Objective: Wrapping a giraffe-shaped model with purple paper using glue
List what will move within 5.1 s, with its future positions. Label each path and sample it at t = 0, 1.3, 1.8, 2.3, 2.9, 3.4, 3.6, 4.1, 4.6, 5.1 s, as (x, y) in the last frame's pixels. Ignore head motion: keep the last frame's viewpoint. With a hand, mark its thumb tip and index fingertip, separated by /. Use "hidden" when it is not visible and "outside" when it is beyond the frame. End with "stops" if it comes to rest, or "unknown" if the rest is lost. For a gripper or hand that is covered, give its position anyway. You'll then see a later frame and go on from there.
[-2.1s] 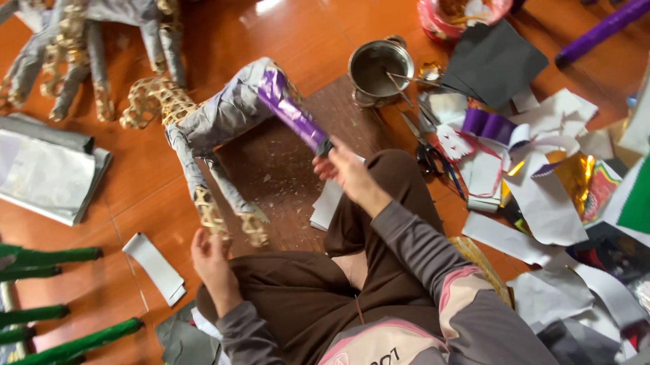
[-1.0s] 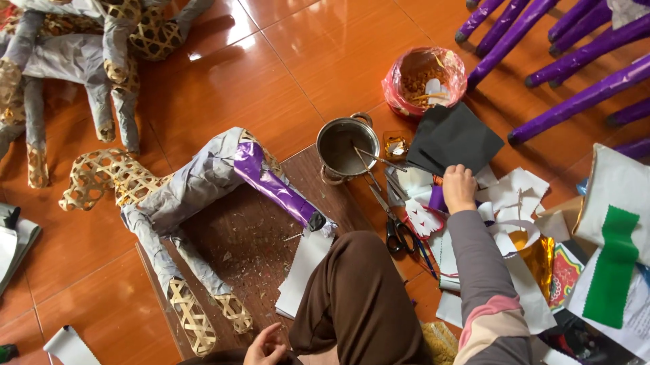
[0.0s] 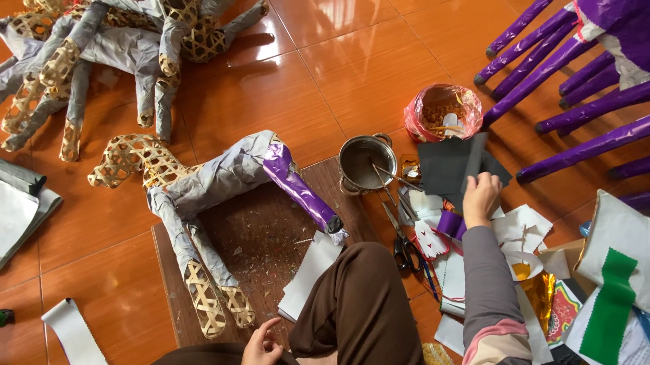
giraffe-shaped bamboo and paper model: (218, 180) (218, 180) (218, 180) (218, 180) (221, 177) (219, 183) (220, 183) (220, 184) (231, 191) (228, 192)
black paper sheet: (475, 162) (285, 307) (252, 331) (230, 330) (192, 333) (199, 334) (206, 334) (228, 331) (227, 322) (221, 323)
left hand: (279, 345)/(281, 318) (265, 321)/(255, 301) (220, 338)/(233, 330) (189, 343)/(208, 327) (203, 331)/(200, 321) (190, 328)/(192, 315) (193, 318)/(196, 306) (208, 303)/(201, 290) (214, 309)/(203, 295) (212, 308)/(202, 295)
right hand: (471, 177)/(476, 181) (312, 295)/(310, 297) (274, 307)/(271, 292) (250, 354)/(250, 300) (191, 319)/(196, 315) (189, 322)/(192, 316) (192, 325)/(192, 314) (200, 303)/(199, 299) (227, 338)/(231, 330) (213, 317)/(222, 306)

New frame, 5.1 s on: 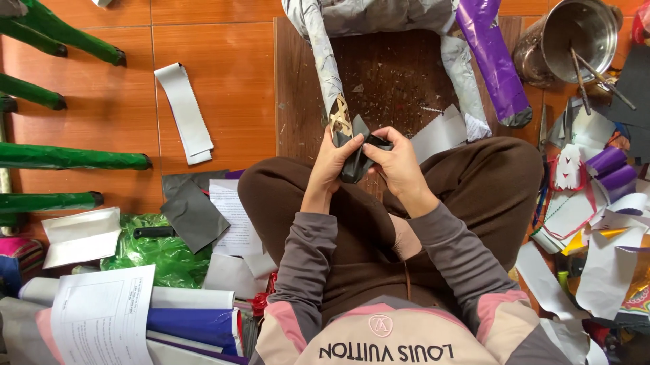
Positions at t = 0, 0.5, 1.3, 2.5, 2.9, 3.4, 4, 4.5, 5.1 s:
giraffe-shaped bamboo and paper model: (381, 12) (382, 11) (374, 3) outside outside outside outside outside (375, 3)
black paper sheet: (359, 154) (353, 148) (340, 164) (343, 153) (338, 157) (335, 152) (333, 155) (340, 156) (340, 156)
purple paper strip with white back: (611, 173) (611, 173) (611, 173) (611, 173) outside (513, 188) (503, 162) (578, 17) (514, 100)
left hand: (363, 135)/(345, 118) (347, 125)/(341, 117) (341, 120)/(353, 121) (347, 119)/(362, 121) (343, 123)/(357, 125) (336, 120)/(352, 122) (334, 122)/(350, 121) (341, 121)/(357, 119) (344, 124)/(357, 122)
right hand: (362, 145)/(369, 138) (354, 146)/(363, 112) (344, 141)/(347, 135) (626, 167)/(644, 152) outside (539, 226)/(529, 217) (513, 176)/(527, 171) (594, 35)/(619, 1) (551, 45)/(544, 45)

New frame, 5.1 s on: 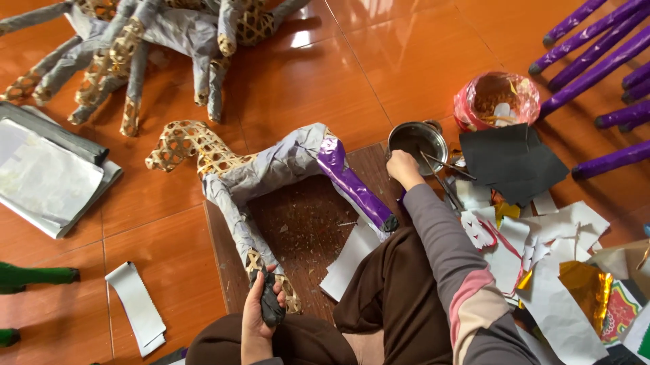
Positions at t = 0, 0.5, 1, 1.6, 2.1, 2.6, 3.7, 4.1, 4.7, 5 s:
black paper sheet: (270, 301) (280, 298) (270, 328) (278, 323) stops
purple paper strip with white back: (402, 197) (405, 191) (300, 294) (299, 284) (314, 261) (318, 254) (318, 277) (253, 297) (275, 250) (273, 267)
left hand: (261, 274)/(274, 266) (260, 275)/(275, 265) (227, 301)/(236, 287) (249, 309)/(251, 311) (258, 308)/(256, 313) (260, 316)/(260, 305) (258, 302)/(251, 289) (221, 310)/(175, 320) (260, 276)/(228, 270) (272, 278)/(259, 278)
right hand: (394, 161)/(393, 161) (409, 179)/(411, 147) (258, 319)/(241, 314) (282, 322)/(262, 309) (293, 291)/(300, 286) (298, 286)/(302, 282) (248, 283)/(260, 290) (240, 282)/(251, 289) (277, 269)/(290, 281) (266, 265)/(277, 275)

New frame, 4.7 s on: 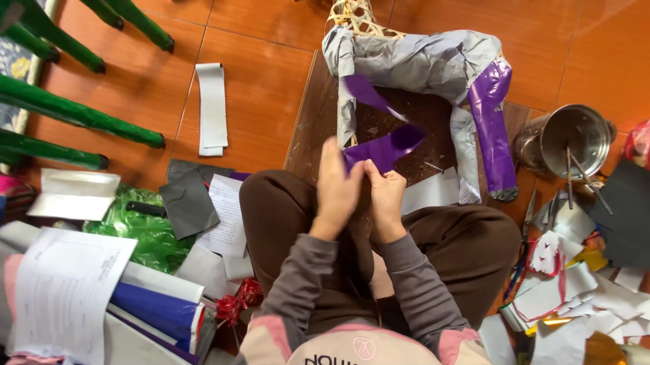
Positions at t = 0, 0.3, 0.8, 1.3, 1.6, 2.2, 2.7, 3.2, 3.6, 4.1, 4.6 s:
giraffe-shaped bamboo and paper model: (411, 63) (412, 64) (420, 62) (414, 62) (415, 64) (419, 63) (413, 67) (414, 63) (417, 61) (423, 55) (420, 60)
purple paper strip with white back: (381, 147) (365, 161) (362, 155) (356, 173) (333, 158) (365, 150) (385, 146) (349, 158) (344, 150) (388, 116) (357, 132)
left hand: (361, 162)/(335, 137) (364, 170)/(346, 162) (366, 175)/(353, 159) (368, 180)/(339, 149) (318, 144)/(272, 125) (354, 149)/(325, 126) (362, 160)/(341, 140) (364, 155)/(339, 130) (333, 134)/(288, 110) (379, 116)/(366, 77) (361, 139)/(343, 127)
right hand: (368, 165)/(373, 183) (361, 155)/(364, 170) (344, 156)/(362, 160) (341, 153)/(343, 159) (330, 145)/(336, 148) (358, 142)/(361, 149) (449, 155)/(455, 158) (337, 129)/(340, 139) (332, 126)/(333, 132) (370, 131)/(364, 150) (376, 126)/(368, 132)

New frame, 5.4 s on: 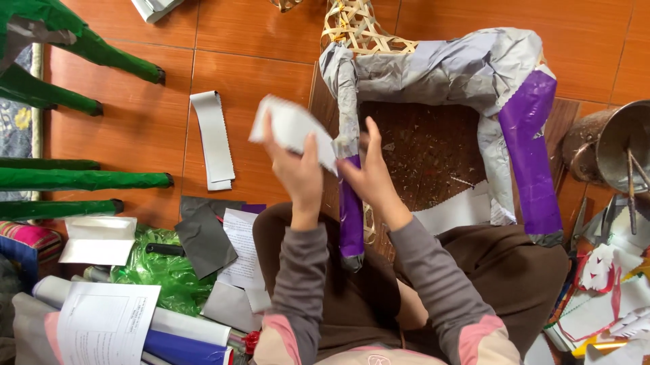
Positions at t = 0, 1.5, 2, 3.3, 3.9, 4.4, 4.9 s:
giraffe-shaped bamboo and paper model: (432, 73) (430, 73) (449, 67) (431, 72) stops
purple paper strip with white back: (345, 174) (359, 186) (366, 192) (362, 188) (366, 190) stops
wooden glue stick: (631, 191) (631, 191) (631, 191) (599, 164) (378, 170) (384, 159) outside
left hand: (310, 134)/(262, 113) (372, 157)/(325, 134) (339, 136)/(312, 110) (337, 142)/(335, 123) (314, 141)/(325, 124) (322, 144)/(327, 125) (307, 145)/(336, 124)
right hand: (335, 161)/(368, 117) (346, 121)/(342, 129) (476, 137)/(489, 118) (609, 213)/(593, 198) (407, 204)/(393, 195) (407, 198)/(389, 188) outside

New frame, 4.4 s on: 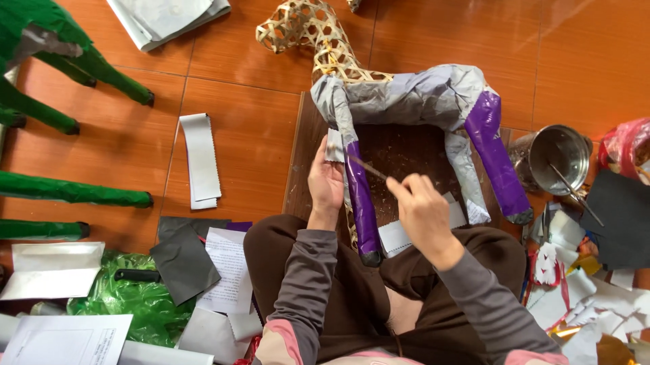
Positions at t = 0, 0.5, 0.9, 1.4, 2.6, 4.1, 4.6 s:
giraffe-shaped bamboo and paper model: (406, 98) (406, 98) (408, 98) (403, 101) (403, 102) (352, 111) (343, 112)
wooden glue stick: (374, 170) (590, 177) (574, 196) stops
left hand: (322, 154)/(325, 139) (312, 151)/(336, 135) (313, 147)/(341, 130) (362, 162)/(337, 151) (358, 162)/(339, 148) (415, 246)/(405, 224) (363, 189)/(383, 188)
right hand: (404, 192)/(388, 185) (618, 202)/(623, 195) (354, 164)/(367, 151) (358, 140)/(362, 151) (343, 124)/(334, 145) (540, 277)/(540, 273) (602, 243)/(617, 233)

